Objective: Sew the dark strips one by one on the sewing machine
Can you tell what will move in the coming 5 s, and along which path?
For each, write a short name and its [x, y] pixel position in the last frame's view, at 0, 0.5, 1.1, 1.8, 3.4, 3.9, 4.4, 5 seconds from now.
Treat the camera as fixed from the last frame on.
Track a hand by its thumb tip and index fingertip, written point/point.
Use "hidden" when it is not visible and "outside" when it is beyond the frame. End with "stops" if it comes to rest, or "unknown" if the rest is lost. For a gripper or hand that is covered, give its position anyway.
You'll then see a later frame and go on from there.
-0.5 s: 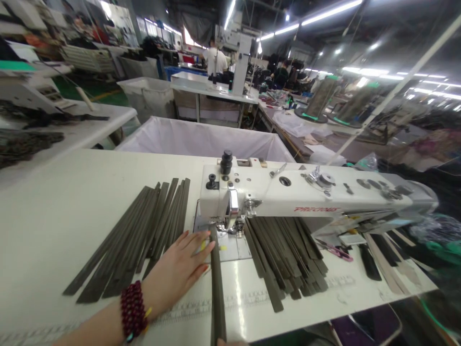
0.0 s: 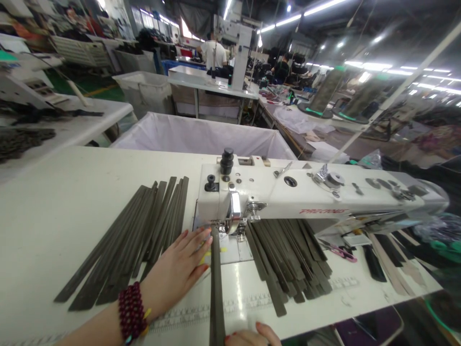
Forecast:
dark olive fabric strip: [217, 286] [219, 272] [218, 249] [215, 241] hidden hidden hidden hidden
dark olive fabric strip: hidden hidden hidden hidden hidden [218, 279] [219, 276] [218, 259]
left hand: [205, 261]/[213, 241] [208, 259]/[215, 238] [208, 257]/[216, 236] [208, 256]/[215, 236] [196, 263]/[203, 245] [207, 260]/[215, 240] [209, 257]/[216, 237] [207, 255]/[216, 234]

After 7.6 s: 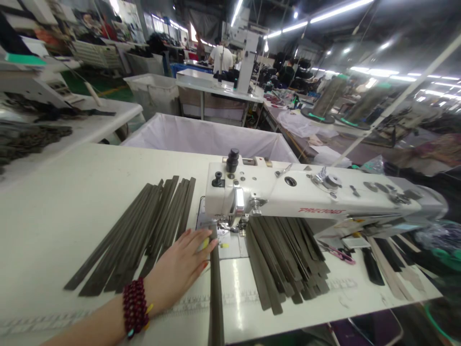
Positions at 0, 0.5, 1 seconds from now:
dark olive fabric strip: [216, 286] [218, 281] [220, 269]
left hand: [203, 258]/[217, 243] [207, 252]/[216, 236] [212, 249]/[219, 232]

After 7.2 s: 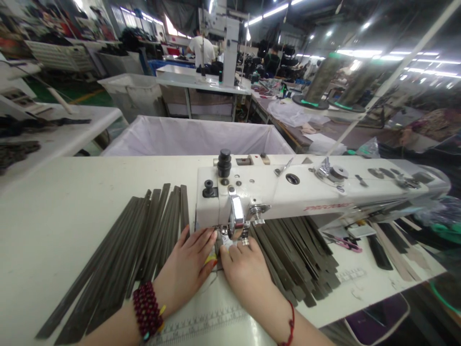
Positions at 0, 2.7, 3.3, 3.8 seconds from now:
dark olive fabric strip: hidden [225, 285] [223, 264] [220, 249]
right hand: [227, 251]/[225, 255] [252, 338]/[239, 342] [241, 298]/[232, 292] [229, 268]/[226, 268]

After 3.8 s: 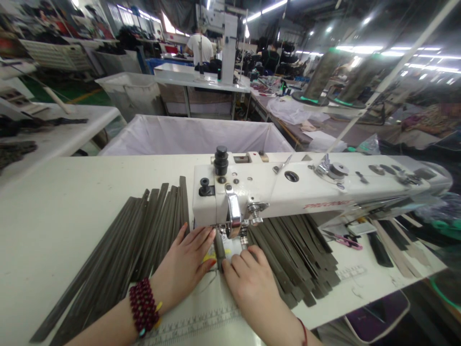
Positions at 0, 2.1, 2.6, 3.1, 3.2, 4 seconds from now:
dark olive fabric strip: hidden hidden [222, 281] [223, 282] [224, 274] [220, 252]
left hand: [213, 257]/[216, 238] [201, 274]/[207, 252] [210, 264]/[218, 244] [212, 260]/[218, 239] [211, 257]/[218, 236] [211, 255]/[217, 237]

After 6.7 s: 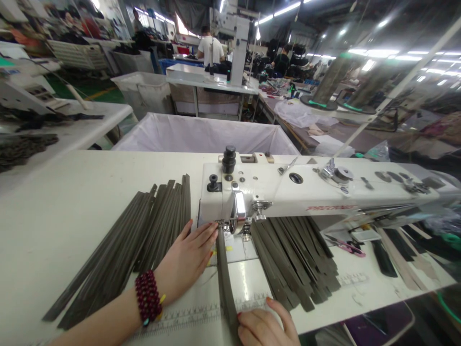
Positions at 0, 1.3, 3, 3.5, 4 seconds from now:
dark olive fabric strip: [224, 277] [220, 241] hidden hidden hidden
left hand: [210, 247]/[219, 236] [211, 245]/[216, 239] [200, 268]/[207, 248] [212, 260]/[220, 240] [214, 254]/[220, 236]
right hand: [249, 325]/[239, 327] [231, 246]/[227, 250] unknown

